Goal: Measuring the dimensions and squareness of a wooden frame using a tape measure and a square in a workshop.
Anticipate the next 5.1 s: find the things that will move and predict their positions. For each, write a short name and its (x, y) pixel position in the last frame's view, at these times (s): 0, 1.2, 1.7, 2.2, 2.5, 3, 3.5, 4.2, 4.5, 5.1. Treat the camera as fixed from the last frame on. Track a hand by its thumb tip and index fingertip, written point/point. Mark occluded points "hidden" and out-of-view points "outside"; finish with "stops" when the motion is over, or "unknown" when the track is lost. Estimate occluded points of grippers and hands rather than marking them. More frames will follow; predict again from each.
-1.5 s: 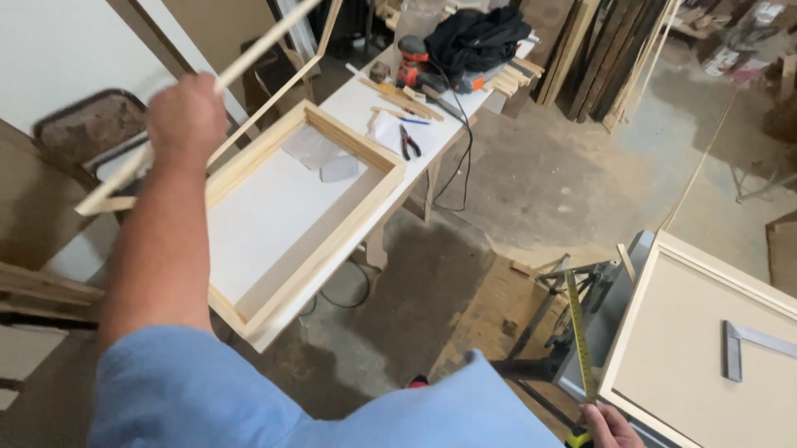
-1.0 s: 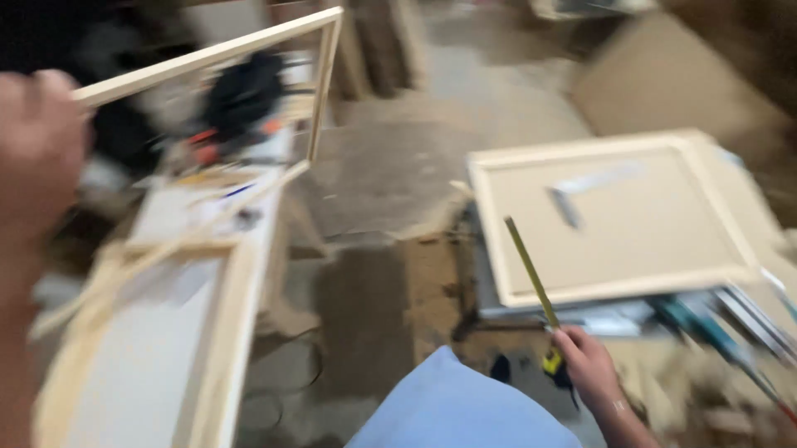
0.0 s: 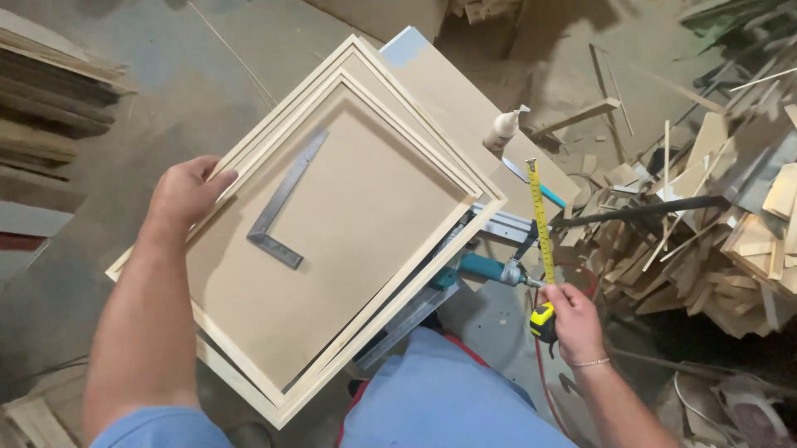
light wooden frame: (311, 236) (279, 253) (279, 253) (305, 240) (299, 244) (288, 258) (284, 260) (263, 280) (260, 283) (258, 285)
yellow and black tape measure: (544, 322) (388, 409) (384, 421) outside outside outside outside stops
left hand: (230, 173)/(225, 173) (241, 339)/(248, 329) (217, 346)/(217, 348) (148, 254)/(155, 244) (152, 258)/(150, 250) (161, 255)/(156, 256) (152, 254)/(152, 256) stops
right hand: (549, 288)/(540, 292) (370, 382)/(374, 387) (363, 394)/(368, 393) (351, 419)/(355, 420) (341, 424)/(343, 426) (318, 425)/(324, 424) (315, 427)/(316, 433) stops

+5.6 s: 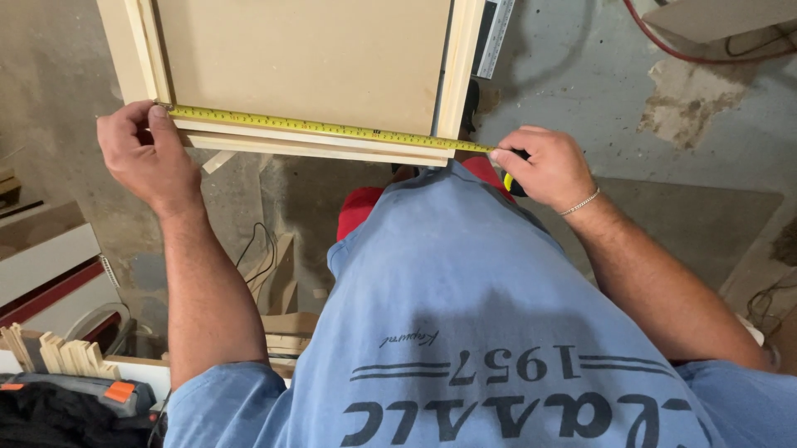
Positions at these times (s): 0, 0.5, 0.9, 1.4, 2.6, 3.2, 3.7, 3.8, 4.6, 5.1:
light wooden frame: (305, 44) (306, 41) (308, 42) outside outside outside outside outside outside outside
yellow and black tape measure: (514, 179) (515, 179) (518, 179) (600, 128) outside outside outside outside outside outside
left hand: (152, 112)/(155, 109) (153, 113)/(155, 113) (151, 118)/(153, 119) (213, 133)/(180, 124) (475, 96)/(462, 95) outside outside outside outside outside
right hand: (498, 151)/(500, 161) (499, 151)/(501, 164) (498, 153)/(501, 157) (582, 86)/(578, 89) outside outside outside outside outside outside

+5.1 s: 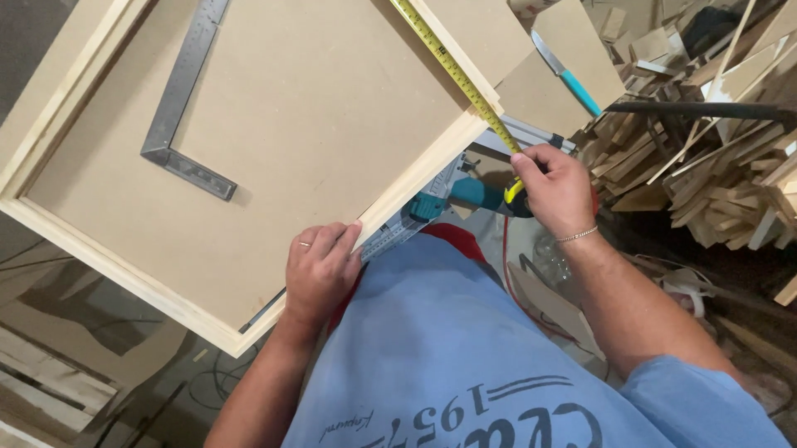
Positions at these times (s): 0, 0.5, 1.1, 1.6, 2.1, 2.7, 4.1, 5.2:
light wooden frame: (243, 118) (241, 119) (267, 132) (270, 126) (275, 121) (253, 147) (246, 130) (256, 120)
yellow and black tape measure: (519, 197) (520, 197) (553, 168) (495, 161) (471, 177) (507, 159) (545, 121) (543, 121)
left hand: (360, 244)/(357, 227) (360, 246)/(358, 228) (320, 293)/(319, 285) (168, 358)/(158, 342) (206, 343)/(189, 327) (205, 347)/(210, 338) (200, 348)/(198, 340) (207, 355)/(211, 347)
right hand: (516, 156)/(513, 164) (517, 158)/(513, 165) (523, 147)/(524, 145) (452, 157)/(461, 149) (431, 177)/(436, 165) (464, 152)/(467, 143) (503, 116)/(507, 109) (504, 116)/(509, 108)

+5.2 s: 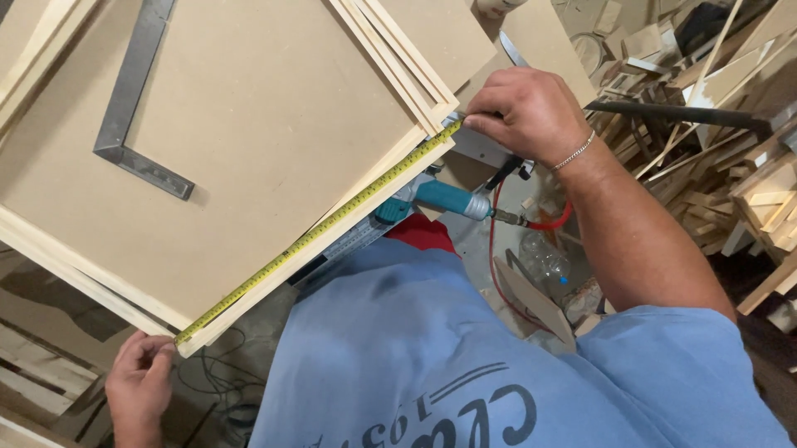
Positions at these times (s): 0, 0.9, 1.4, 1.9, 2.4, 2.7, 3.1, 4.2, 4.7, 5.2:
light wooden frame: (205, 118) (198, 136) (198, 136) (198, 136) (198, 136) (198, 136) (198, 136) (159, 122) (177, 96) (177, 96)
yellow and black tape measure: (504, 127) (498, 107) outside outside outside outside outside (633, 201) (620, 174) (615, 77)
left hand: (167, 352)/(171, 344) (147, 343)/(152, 339) outside outside outside outside outside (238, 273)/(228, 266) (268, 272)/(250, 266) (222, 327)/(221, 325)
right hand: (465, 120)/(470, 112) (453, 104)/(462, 93) outside outside outside outside outside (600, 167)/(591, 167) (586, 134)/(579, 130) (556, 43)/(560, 41)

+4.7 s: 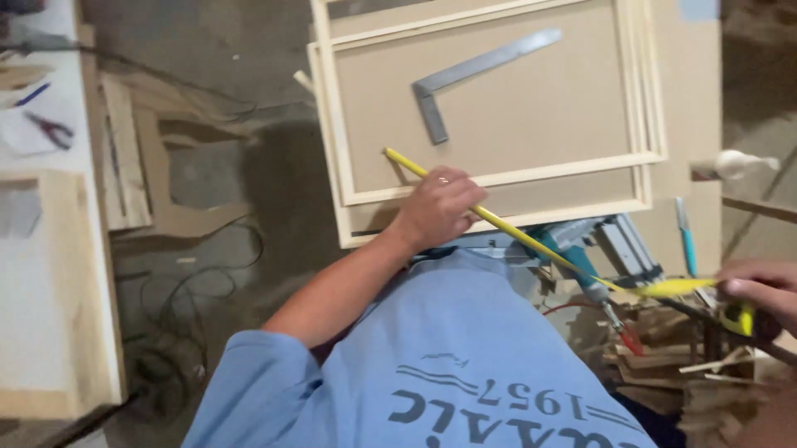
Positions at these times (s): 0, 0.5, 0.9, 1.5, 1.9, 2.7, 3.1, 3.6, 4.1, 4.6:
yellow and black tape measure: (747, 319) (741, 265) (709, 233) (684, 217) (673, 218) (670, 217) (668, 219) (671, 218) (667, 218) (675, 218)
left hand: (475, 213)/(478, 199) (388, 232)/(386, 231) (342, 230)/(342, 219) (348, 234)/(350, 230) (344, 233)/(348, 230) (345, 232)/(349, 229) (342, 233)/(346, 231) stops
right hand: (735, 275)/(723, 273) (708, 219)/(707, 221) (677, 206)/(677, 208) (654, 192)/(662, 195) (649, 192)/(659, 194) (652, 191)/(655, 189) (650, 194)/(658, 190) (650, 195)/(658, 192) (647, 193)/(655, 191) (658, 196)/(660, 196)

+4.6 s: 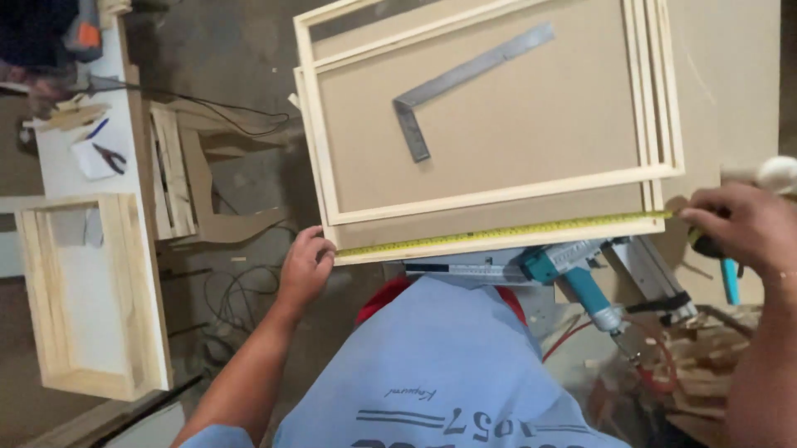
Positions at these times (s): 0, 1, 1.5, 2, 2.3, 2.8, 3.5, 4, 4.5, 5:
light wooden frame: (488, 87) (453, 107) (451, 134) (430, 136) (449, 138) (452, 135) (451, 118) (455, 120) (456, 119) (469, 118)
light wooden frame: (482, 137) (482, 137) (482, 137) (482, 137) (451, 146) (454, 144) (452, 125) (454, 125) (455, 124) (466, 123)
yellow and black tape measure: (707, 241) (794, 360) (696, 365) (678, 307) (651, 256) (654, 253) hidden hidden hidden hidden
left hand: (329, 256)/(332, 253) (405, 222)/(404, 206) (392, 247)/(391, 231) (388, 259)/(387, 246) (392, 264)/(388, 252) (339, 229)/(338, 223) (349, 253)/(338, 221) (336, 249)/(340, 229) (335, 247)/(338, 227) (330, 245)/(339, 231)
right hand: (684, 214)/(689, 214) (796, 310)/(785, 311) (662, 327)/(652, 310) (654, 249)/(665, 233) (626, 206)/(654, 206) (630, 206)/(649, 211) (626, 227)/(648, 192) (646, 233)/(641, 208) (646, 227)/(638, 208) (642, 226)/(642, 208)

